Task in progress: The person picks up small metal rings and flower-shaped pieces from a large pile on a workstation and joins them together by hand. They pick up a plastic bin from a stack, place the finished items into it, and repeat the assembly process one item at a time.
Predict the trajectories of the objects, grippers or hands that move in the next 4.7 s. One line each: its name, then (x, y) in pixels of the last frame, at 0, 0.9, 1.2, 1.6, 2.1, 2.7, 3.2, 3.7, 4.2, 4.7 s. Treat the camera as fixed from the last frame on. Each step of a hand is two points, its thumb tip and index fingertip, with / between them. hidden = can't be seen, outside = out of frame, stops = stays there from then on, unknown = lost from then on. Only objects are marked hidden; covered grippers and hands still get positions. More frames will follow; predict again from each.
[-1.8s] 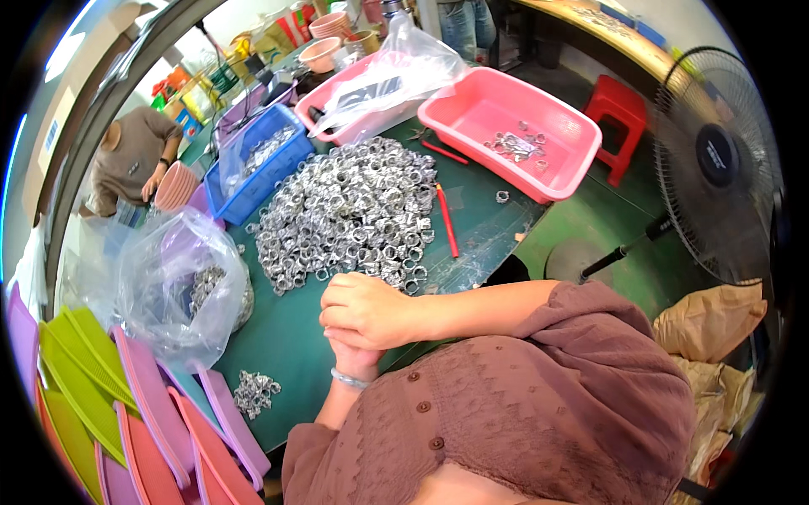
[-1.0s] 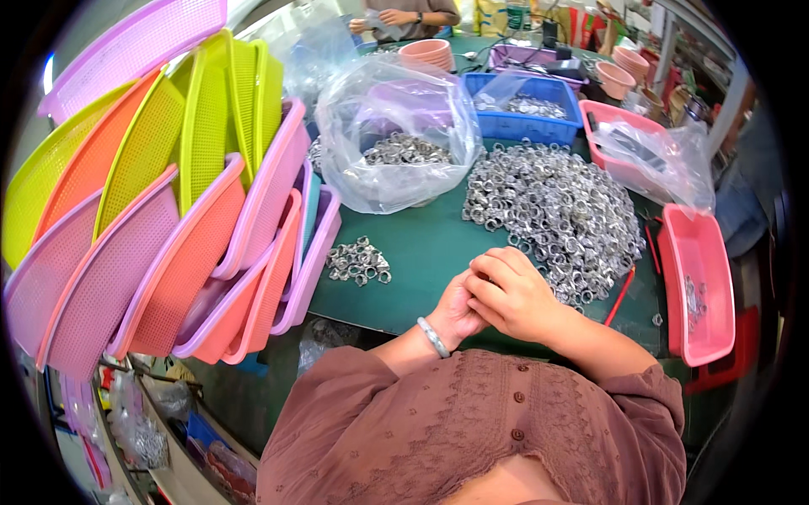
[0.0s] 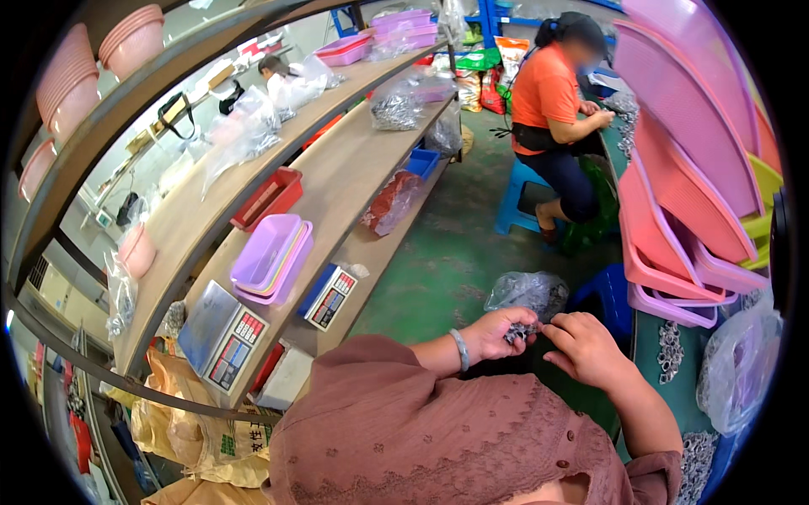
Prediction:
handful of silver rings: (517, 332) (545, 337) (551, 332) (521, 309) (530, 312) (642, 417) hidden hidden hidden hidden
left hand: (530, 318)/(531, 315) (561, 333)/(563, 333) (572, 331)/(574, 333) (539, 303)/(540, 305) (549, 305)/(549, 307) (661, 429)/(662, 430) unknown
right hand: (552, 356)/(549, 329) (698, 377)/(711, 357) unknown

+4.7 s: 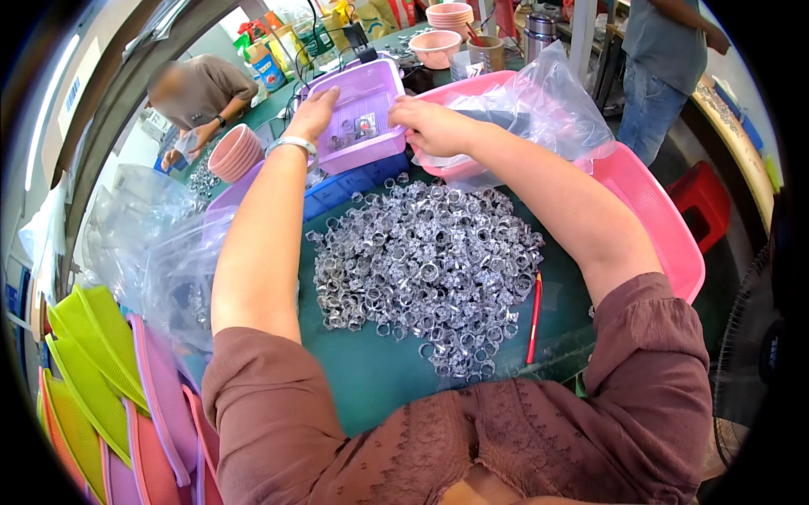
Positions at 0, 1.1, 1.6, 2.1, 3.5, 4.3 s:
purple plastic basket: (359, 114) (339, 203) hidden hidden hidden hidden
silver flower ring: hidden hidden (391, 356) (379, 361) (387, 373) (386, 375)
left hand: (334, 86)/(330, 95) (387, 367)/(387, 356) (395, 373)/(380, 348) (373, 370)/(376, 365) (380, 382)/(386, 375) (381, 382)/(384, 376)
right hand: (411, 134)/(392, 123) (445, 354)/(426, 333) (419, 354)/(397, 349) (404, 367)/(388, 351) (392, 382)/(385, 367) unknown

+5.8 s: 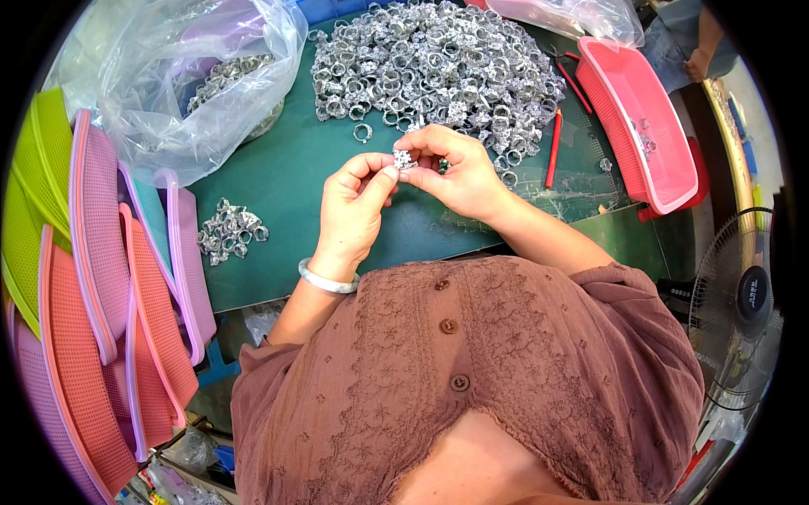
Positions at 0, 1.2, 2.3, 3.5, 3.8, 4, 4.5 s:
silver flower ring: (402, 159) (403, 166) (396, 170) (399, 168) (399, 171) (396, 173) (381, 172)
left hand: (392, 169)/(398, 161) (387, 168)/(396, 163) (382, 165)/(391, 161) (404, 183)/(399, 166) (405, 186)/(401, 171) (407, 188)/(405, 175) (387, 184)/(374, 167)
right hand: (404, 172)/(401, 151) (403, 183)/(401, 156) (410, 174)/(405, 165) (418, 173)/(408, 145) (417, 175)/(407, 141) (417, 178)/(405, 144) (430, 160)/(420, 147)

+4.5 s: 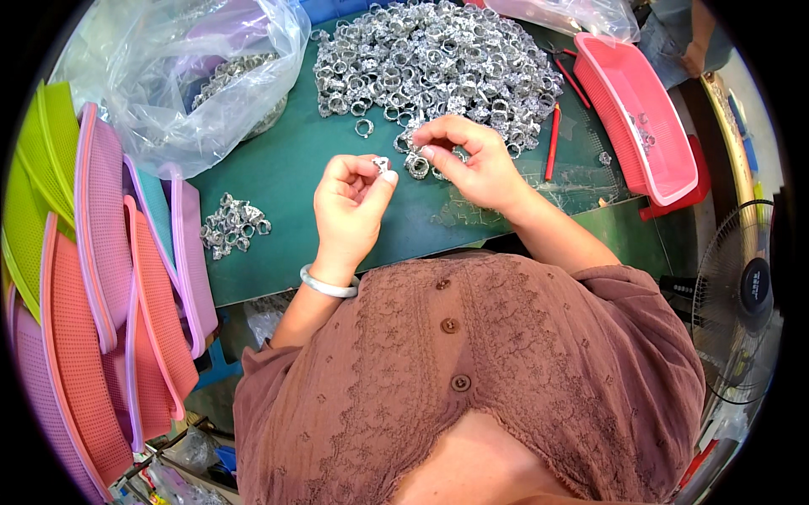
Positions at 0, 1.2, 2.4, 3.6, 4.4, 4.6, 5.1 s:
silver flower ring: (382, 164) (383, 179) (381, 178) (375, 175) (376, 178) (373, 180) (371, 182)
left hand: (388, 175)/(375, 159) (412, 173)/(413, 165) (409, 170)/(409, 162) (399, 167)/(402, 162) (401, 166)/(404, 161) (400, 167)/(403, 161) (398, 166)/(401, 155)
right hand: (430, 152)/(420, 139) (421, 145)/(407, 134) (419, 153)/(406, 145) (420, 154)/(406, 146) (419, 156)/(407, 149) (421, 155)/(407, 148) (420, 161)/(408, 134)

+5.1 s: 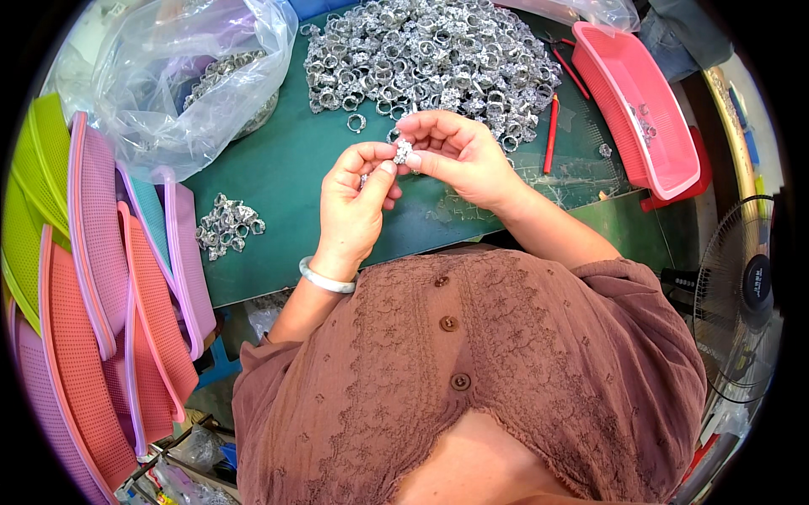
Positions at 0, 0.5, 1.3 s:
left hand: (391, 162)/(393, 151) (400, 165)/(388, 142) (399, 177)/(366, 125)
right hand: (413, 157)/(400, 129) (413, 170)/(400, 122) (425, 153)/(413, 115)

